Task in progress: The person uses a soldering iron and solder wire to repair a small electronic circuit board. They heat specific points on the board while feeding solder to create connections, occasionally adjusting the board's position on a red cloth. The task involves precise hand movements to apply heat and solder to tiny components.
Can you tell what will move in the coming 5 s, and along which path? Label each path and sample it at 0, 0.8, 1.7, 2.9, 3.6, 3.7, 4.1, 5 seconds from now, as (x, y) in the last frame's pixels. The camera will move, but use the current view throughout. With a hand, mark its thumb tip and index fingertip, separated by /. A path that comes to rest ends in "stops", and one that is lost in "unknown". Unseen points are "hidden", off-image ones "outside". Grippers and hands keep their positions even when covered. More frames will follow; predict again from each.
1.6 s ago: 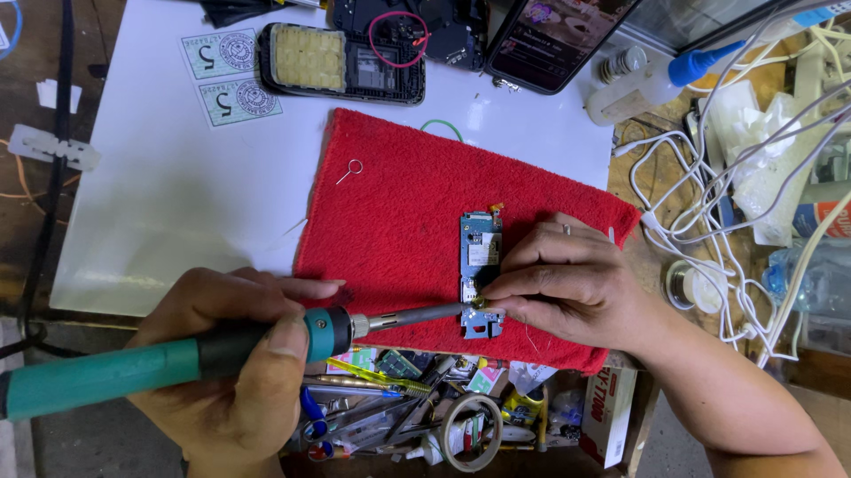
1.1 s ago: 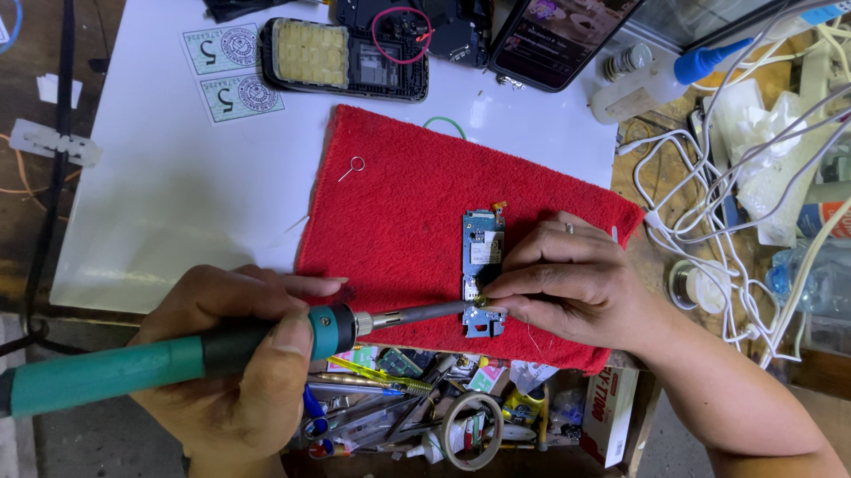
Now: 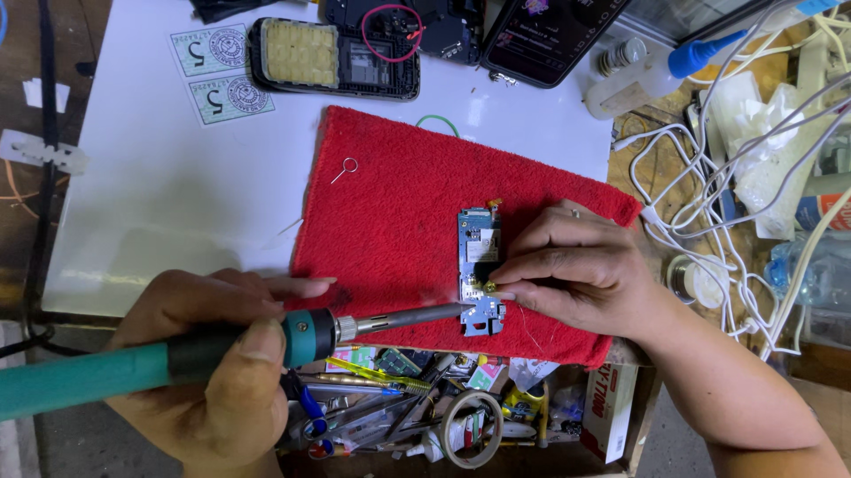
teal-handled soldering iron: (307, 336) (308, 335) (317, 335) (300, 345) (244, 362) (239, 358) (230, 352) (241, 343)
small black and gold component: (488, 284) (480, 293) (478, 294) (479, 284) (535, 256) (545, 253) hidden hidden
left hand: (260, 314)/(261, 313) (256, 324)/(257, 316) (267, 318)/(269, 321) (253, 331)/(242, 329) (195, 349)/(207, 340) (192, 341)/(206, 337) (186, 333)/(193, 327) (188, 327)/(181, 312)
right hand: (509, 297)/(502, 277) (503, 311)/(491, 292) (501, 310)/(490, 290) (500, 303)/(494, 283) (545, 278)/(540, 251) (528, 307)/(525, 234) (480, 352)/(482, 210) (476, 357)/(487, 197)

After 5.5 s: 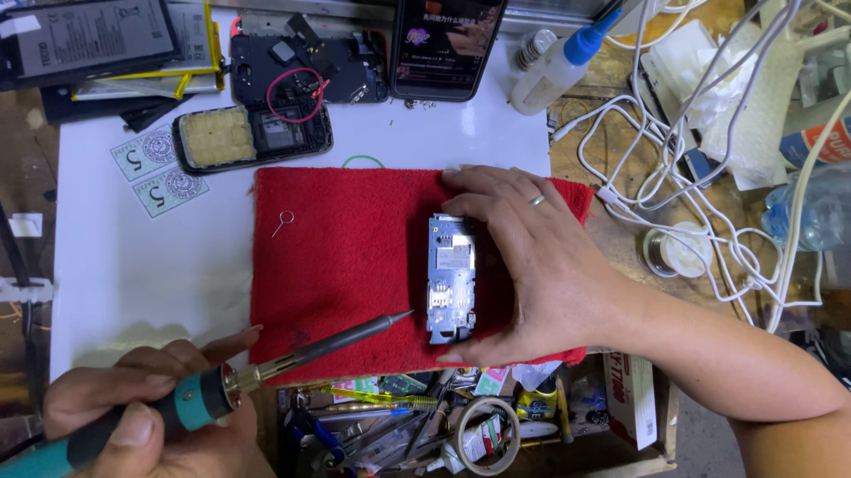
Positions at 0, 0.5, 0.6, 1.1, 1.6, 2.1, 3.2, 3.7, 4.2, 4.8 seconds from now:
teal-handled soldering iron: (201, 400) (240, 419) (257, 408) (256, 412) (255, 408) (267, 413) stops
left hand: (141, 401)/(148, 383) (199, 413)/(192, 396) (216, 413)/(207, 398) (216, 408)/(209, 392) (217, 410)/(209, 394) (232, 414)/(219, 394) (228, 419)/(230, 400) stops
right hand: (459, 352)/(452, 204) (450, 356)/(451, 204) (452, 353)/(451, 203) (461, 358)/(456, 208) (466, 348)/(460, 208) (463, 355)/(468, 212) stops

